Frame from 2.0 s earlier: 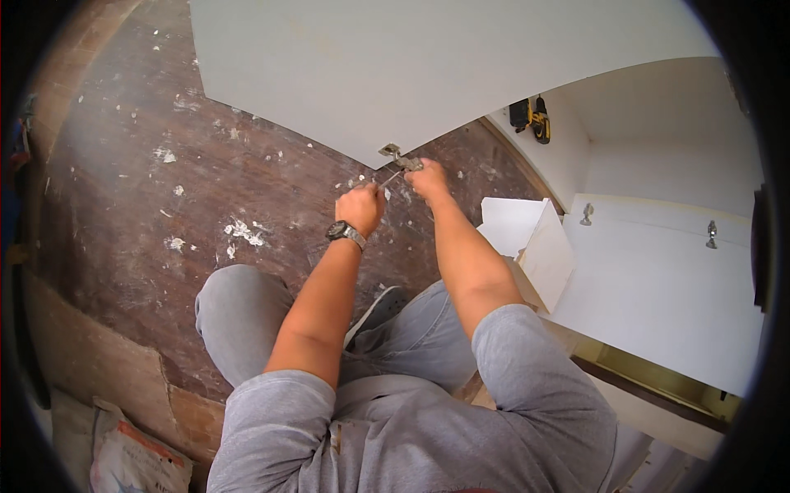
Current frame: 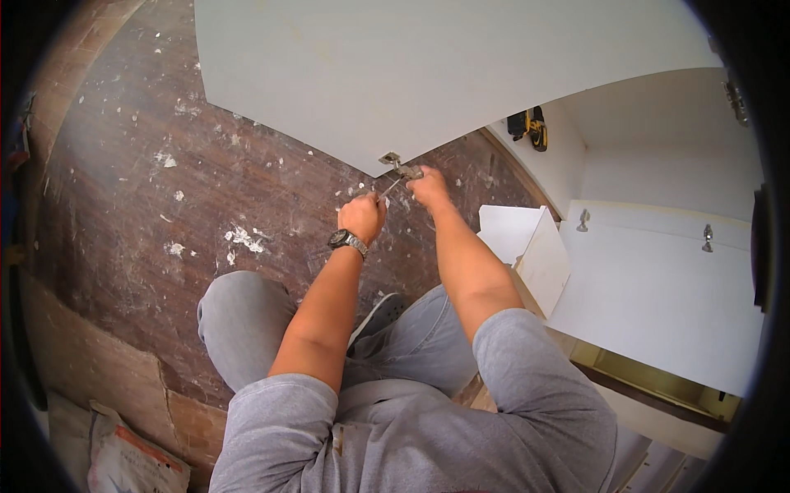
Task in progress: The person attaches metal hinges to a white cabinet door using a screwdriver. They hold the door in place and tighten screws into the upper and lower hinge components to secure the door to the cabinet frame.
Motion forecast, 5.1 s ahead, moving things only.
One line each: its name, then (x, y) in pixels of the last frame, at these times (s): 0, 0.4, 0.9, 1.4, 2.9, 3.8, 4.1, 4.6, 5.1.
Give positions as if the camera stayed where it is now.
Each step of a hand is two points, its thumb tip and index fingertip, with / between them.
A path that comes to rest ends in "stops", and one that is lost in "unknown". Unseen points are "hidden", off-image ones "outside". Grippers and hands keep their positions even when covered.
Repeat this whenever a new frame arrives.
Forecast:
screwdriver with black and yellow handle: (383, 195) (382, 196) (382, 202) (383, 198) (383, 212) (383, 213) (382, 214) (381, 208) (387, 213)
left hand: (383, 202)/(374, 202) (383, 199)/(373, 206) (380, 202)/(371, 212) (384, 199)/(375, 208) (383, 218)/(374, 219) (384, 219)/(377, 220) (382, 219)/(374, 220) (380, 214)/(375, 211) (388, 218)/(381, 218)
right hand: (408, 185)/(411, 175) (411, 183)/(412, 174) (409, 185)/(411, 176) (409, 186)/(412, 174) (416, 159)/(408, 166) stops

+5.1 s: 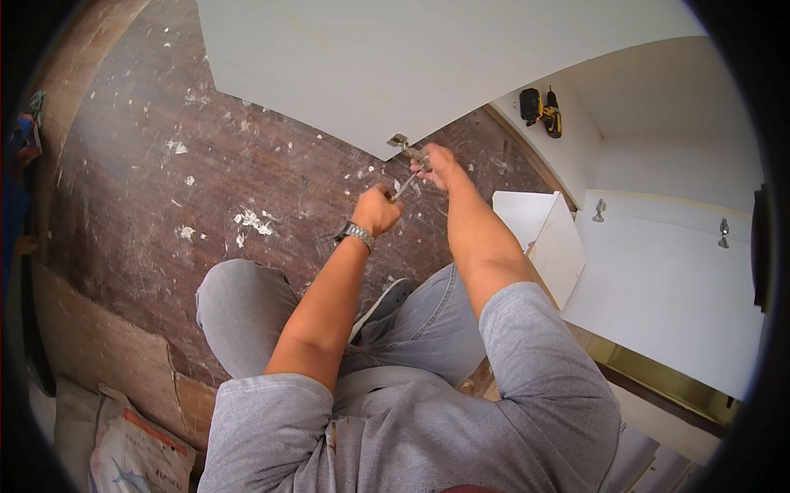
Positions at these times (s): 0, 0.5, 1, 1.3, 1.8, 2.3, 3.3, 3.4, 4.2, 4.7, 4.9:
left hand: (398, 201)/(390, 202) (397, 196)/(392, 202) (403, 196)/(405, 209) (408, 198)/(408, 214) (399, 198)/(395, 206) (409, 201)/(406, 199) (402, 199)/(400, 196) (396, 196)/(394, 195) (391, 204)/(391, 203) (398, 201)/(402, 202) (402, 199)/(403, 206)

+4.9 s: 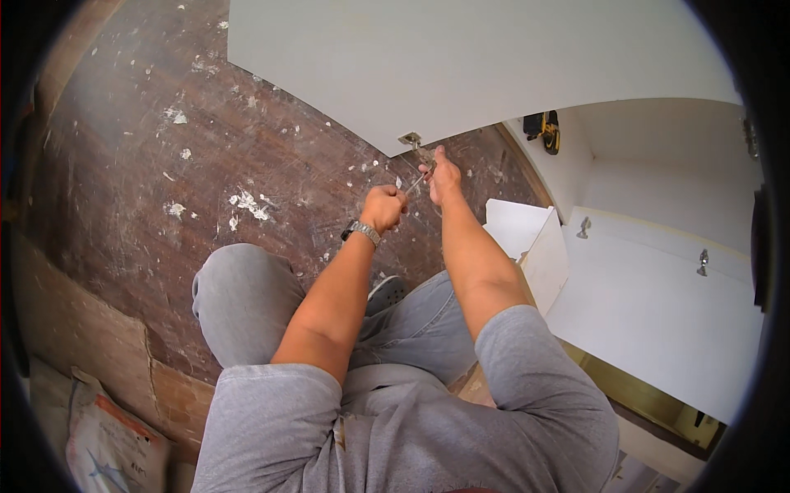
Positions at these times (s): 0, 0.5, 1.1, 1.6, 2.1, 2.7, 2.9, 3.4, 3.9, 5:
screwdriver with black and yellow handle: (406, 194) (413, 187) (404, 191) (358, 186) (376, 136) (341, 133) (341, 128) (345, 129) (415, 123) hidden
left hand: (407, 198)/(406, 205) (411, 196)/(406, 200) (401, 193)/(395, 198) (340, 197)/(333, 192) (366, 144)/(355, 157) (333, 141)/(323, 143) (328, 138)/(318, 139) (325, 140)/(325, 132) (400, 145)/(405, 127) unknown
right hand: (439, 147)/(427, 154) (442, 145)/(430, 153) (435, 145)/(423, 154) (406, 152)/(404, 170) (432, 147)/(434, 141) unknown

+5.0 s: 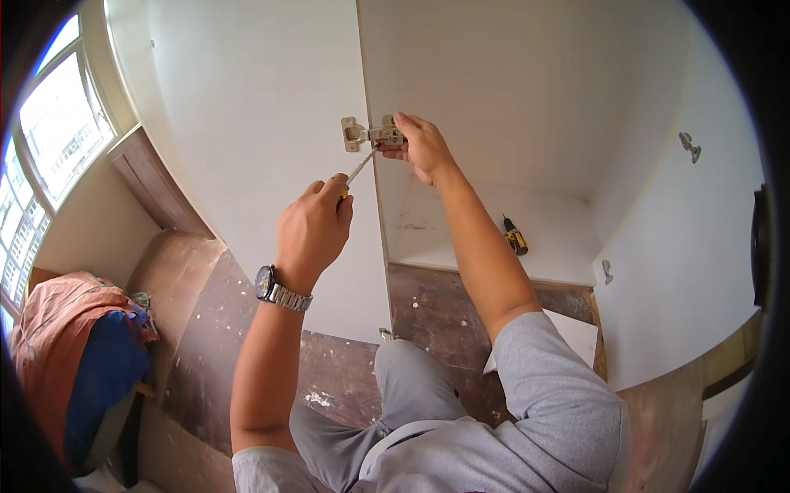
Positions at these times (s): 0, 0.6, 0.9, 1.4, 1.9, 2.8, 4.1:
screwdriver with black and yellow handle: (351, 179) (360, 169) (370, 162) (378, 158) (365, 170) (375, 164) (370, 165)
left hand: (345, 198)/(342, 184) (359, 182)/(353, 179) (368, 181)/(357, 185) (370, 186)/(366, 184) (366, 179)/(354, 177) (371, 195)/(359, 196) (365, 178)/(358, 179)

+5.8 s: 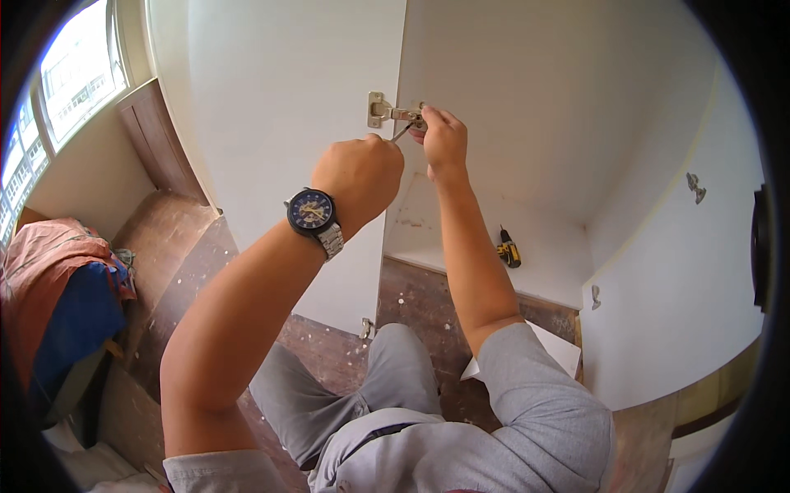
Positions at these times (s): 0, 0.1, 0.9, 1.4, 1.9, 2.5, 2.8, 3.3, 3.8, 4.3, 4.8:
screwdriver with black and yellow handle: (396, 138) (388, 144) (396, 136) (394, 135) (398, 135) (396, 136) (397, 133) (330, 230) (317, 323) (335, 341) (341, 344)
left hand: (379, 166)/(369, 169) (375, 160)/(366, 162) (382, 151)/(380, 161) (378, 148)/(376, 164) (382, 142)/(374, 157) (381, 145)/(373, 159) (380, 141)/(376, 155) (324, 239)/(322, 239) (304, 334)/(306, 327) (323, 347)/(323, 351) (329, 350)/(330, 351)
right hand: (428, 107)/(417, 114) (430, 107)/(417, 114) (428, 107)/(416, 110) (429, 107)/(416, 113) (431, 111)/(418, 117) (430, 110)/(417, 116) (429, 106)/(417, 110) (433, 110)/(420, 112) (438, 103)/(427, 109) (361, 338)/(386, 336) (377, 344)/(386, 344)

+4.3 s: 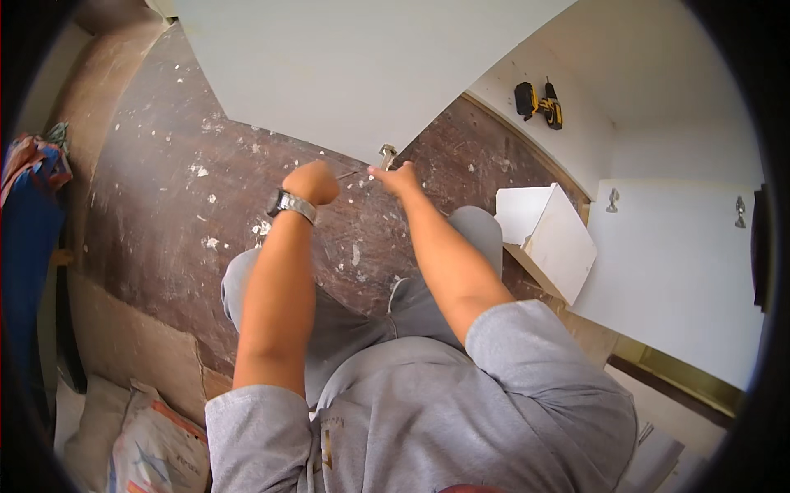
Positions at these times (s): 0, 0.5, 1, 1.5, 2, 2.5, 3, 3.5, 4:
screwdriver with black and yellow handle: (342, 176) (350, 179) (384, 187) (396, 195) (395, 186) (399, 180) stops
metal cabinet hinge: (386, 157) (393, 161) (410, 154) (409, 155) (407, 157) (410, 156) (416, 154) stops
left hand: (326, 186)/(322, 189) (332, 188)/(332, 188) (372, 202)/(372, 202) (387, 208)/(387, 204) (387, 199)/(384, 194) (393, 198)/(387, 192) (397, 196)/(387, 190) (400, 191)/(393, 186) (396, 192)/(391, 184)
right hand: (371, 169)/(401, 167) (389, 177)/(399, 177) (424, 175)/(424, 160) (421, 174)/(428, 168) (420, 176)/(424, 172) (424, 175)/(429, 171) (430, 174)/(434, 168) stops

